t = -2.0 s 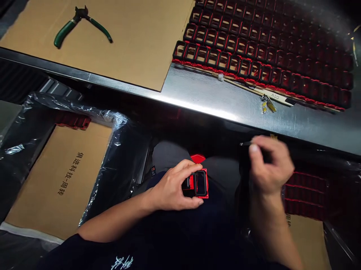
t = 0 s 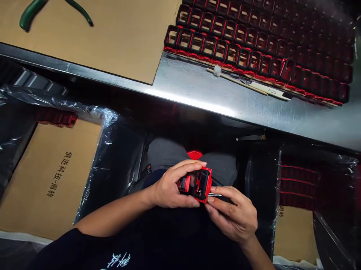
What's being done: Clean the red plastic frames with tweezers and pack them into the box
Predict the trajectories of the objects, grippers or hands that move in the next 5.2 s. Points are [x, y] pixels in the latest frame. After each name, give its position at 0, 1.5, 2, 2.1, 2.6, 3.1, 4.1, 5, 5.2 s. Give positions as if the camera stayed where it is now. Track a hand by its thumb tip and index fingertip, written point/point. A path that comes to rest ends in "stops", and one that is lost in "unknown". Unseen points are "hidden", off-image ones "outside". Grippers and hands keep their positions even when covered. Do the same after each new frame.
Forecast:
small metal clippers: [214, 195] [209, 196] [208, 180] [223, 159] [249, 101] [249, 101] [215, 178] [212, 195] [210, 194]
red and black plastic frame: [203, 185] [198, 184] [192, 178] [190, 178] [177, 176] [189, 178] [197, 181] stops
red and black plastic frame: [187, 184] [184, 183] [179, 178] [177, 178] [165, 179] [177, 180] [184, 182] [184, 185] [184, 185]
left hand: [201, 210]/[205, 166] [197, 209]/[203, 167] [193, 201]/[196, 162] [190, 202]/[191, 161] [178, 204]/[176, 157] [192, 196]/[189, 160] [195, 198]/[199, 162] [197, 203]/[200, 165] [197, 199]/[199, 164]
right hand: [211, 200]/[207, 200] [204, 204]/[201, 202] [210, 186]/[207, 188] [223, 164]/[225, 163] [236, 127]/[236, 124] [190, 187]/[187, 186] [226, 185]/[222, 178] [209, 200]/[203, 201] [208, 200]/[202, 201]

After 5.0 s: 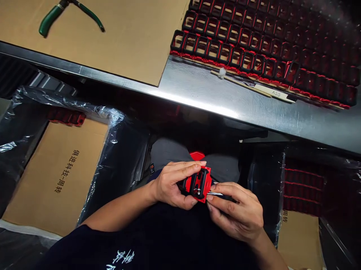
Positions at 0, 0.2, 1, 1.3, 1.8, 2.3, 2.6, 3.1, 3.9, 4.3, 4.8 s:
small metal clippers: [215, 194] [213, 194] [218, 176] [259, 114] [257, 102] stops
red and black plastic frame: [201, 184] [200, 184] [193, 179] [186, 189] [196, 185] [205, 184] [206, 183] [202, 180] [202, 181] [202, 182] [214, 181]
red and black plastic frame: [188, 184] [187, 184] [183, 179] [179, 180] [186, 184] [190, 184] [190, 183] [185, 182] [186, 184] [186, 184] [191, 183]
left hand: [200, 202]/[204, 165] [200, 199]/[203, 164] [196, 194]/[196, 160] [189, 204]/[189, 157] [200, 200]/[201, 164] [202, 200]/[206, 166] [202, 200]/[206, 165] [198, 201]/[198, 166] [200, 204]/[199, 169] [200, 203]/[201, 171] [202, 197]/[209, 169]
right hand: [212, 201]/[206, 200] [211, 200]/[205, 200] [221, 183]/[220, 185] [258, 122]/[260, 118] [205, 184]/[200, 181] [203, 185]/[199, 186] [201, 184]/[202, 186] [201, 183]/[201, 184] [205, 184]/[195, 180] [205, 187]/[199, 180] [212, 187]/[208, 182]

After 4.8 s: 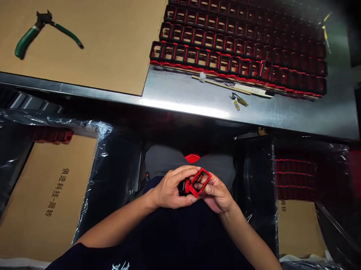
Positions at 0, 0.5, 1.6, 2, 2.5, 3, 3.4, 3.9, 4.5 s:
red and black plastic frame: [200, 182] [300, 201] [281, 209] stops
red and black plastic frame: [184, 187] [188, 176] [186, 173] [183, 177] [188, 177] [191, 176] [191, 176] [190, 180] [191, 181]
left hand: [197, 199]/[200, 171] [194, 180]/[199, 162] [179, 153]/[193, 158] [173, 158]/[192, 161] [179, 159]/[196, 162] [185, 175]/[193, 175] [184, 178]/[192, 174] [198, 195]/[194, 166] [200, 198]/[196, 163]
right hand: [205, 189]/[202, 183] [298, 192]/[304, 197] [181, 185]/[186, 174] [182, 193]/[183, 175] [191, 177]/[190, 189] [194, 180]/[190, 193] [195, 182]/[189, 193] [194, 189]/[183, 190] [195, 190]/[188, 193]

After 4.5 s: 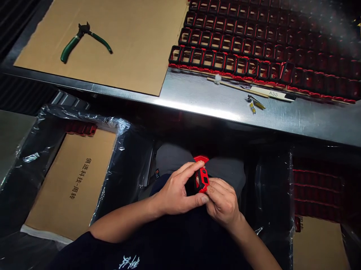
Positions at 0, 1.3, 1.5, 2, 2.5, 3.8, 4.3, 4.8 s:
small metal clippers: [254, 104] [254, 104] [254, 104] [254, 104] [254, 104] [222, 187] [216, 198] [217, 197]
red and black plastic frame: [200, 181] [203, 186] [205, 186] [210, 191] [208, 188] [200, 182] [206, 188] [206, 188]
left hand: [209, 199]/[206, 163] [205, 202]/[200, 160] [203, 194]/[203, 165] [207, 205]/[209, 169] [203, 201]/[210, 161] [204, 204]/[205, 165] [209, 210]/[213, 171] [208, 210]/[215, 171]
right hand: [204, 190]/[196, 193] [212, 184]/[204, 180] [213, 184]/[205, 180] [219, 187]/[213, 191] [217, 186]/[210, 185] [227, 189]/[223, 181] [213, 207]/[211, 206] [214, 206]/[209, 204]

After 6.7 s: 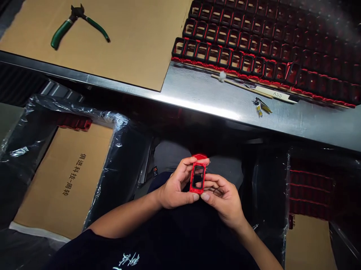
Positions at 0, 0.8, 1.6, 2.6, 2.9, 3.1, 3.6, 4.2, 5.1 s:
red and black plastic frame: hidden hidden hidden [87, 125] [78, 128] [152, 159] [195, 179] [194, 176] [198, 182]
left hand: [200, 201]/[198, 162] [202, 192]/[199, 162] [195, 185]/[193, 167] [94, 127]/[89, 125] [80, 123]/[89, 130] [140, 156]/[155, 160] [186, 178]/[194, 185] [187, 177]/[198, 180] [189, 186]/[200, 178]
right hand: [199, 196]/[200, 178] [203, 192]/[204, 174] [207, 180]/[207, 168] [207, 172]/[206, 168] [208, 173]/[207, 168] [188, 181]/[191, 159] [184, 196]/[197, 157] [185, 189]/[195, 152] [197, 192]/[194, 182]

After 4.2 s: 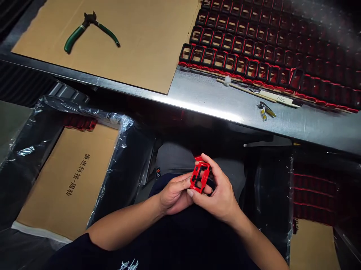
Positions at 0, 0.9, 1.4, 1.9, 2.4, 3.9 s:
red and black plastic frame: [200, 177] [204, 184] [201, 186] [203, 196] [203, 198] [203, 199]
left hand: [193, 178]/[203, 181] [195, 187]/[205, 180] [206, 207]/[200, 166] [205, 211]/[209, 179] [203, 211]/[209, 181] [203, 216]/[209, 181]
right hand: [190, 190]/[201, 154] [202, 193]/[199, 183] [205, 195]/[199, 191] [203, 192]/[204, 190] [205, 194]/[199, 194] [206, 199]/[198, 196]

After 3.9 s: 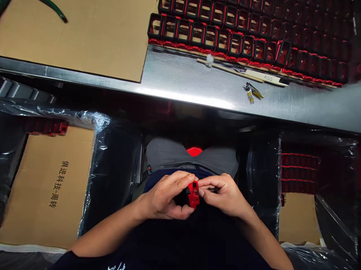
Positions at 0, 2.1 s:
right hand: [197, 192]/[189, 191] [232, 149]/[229, 145]

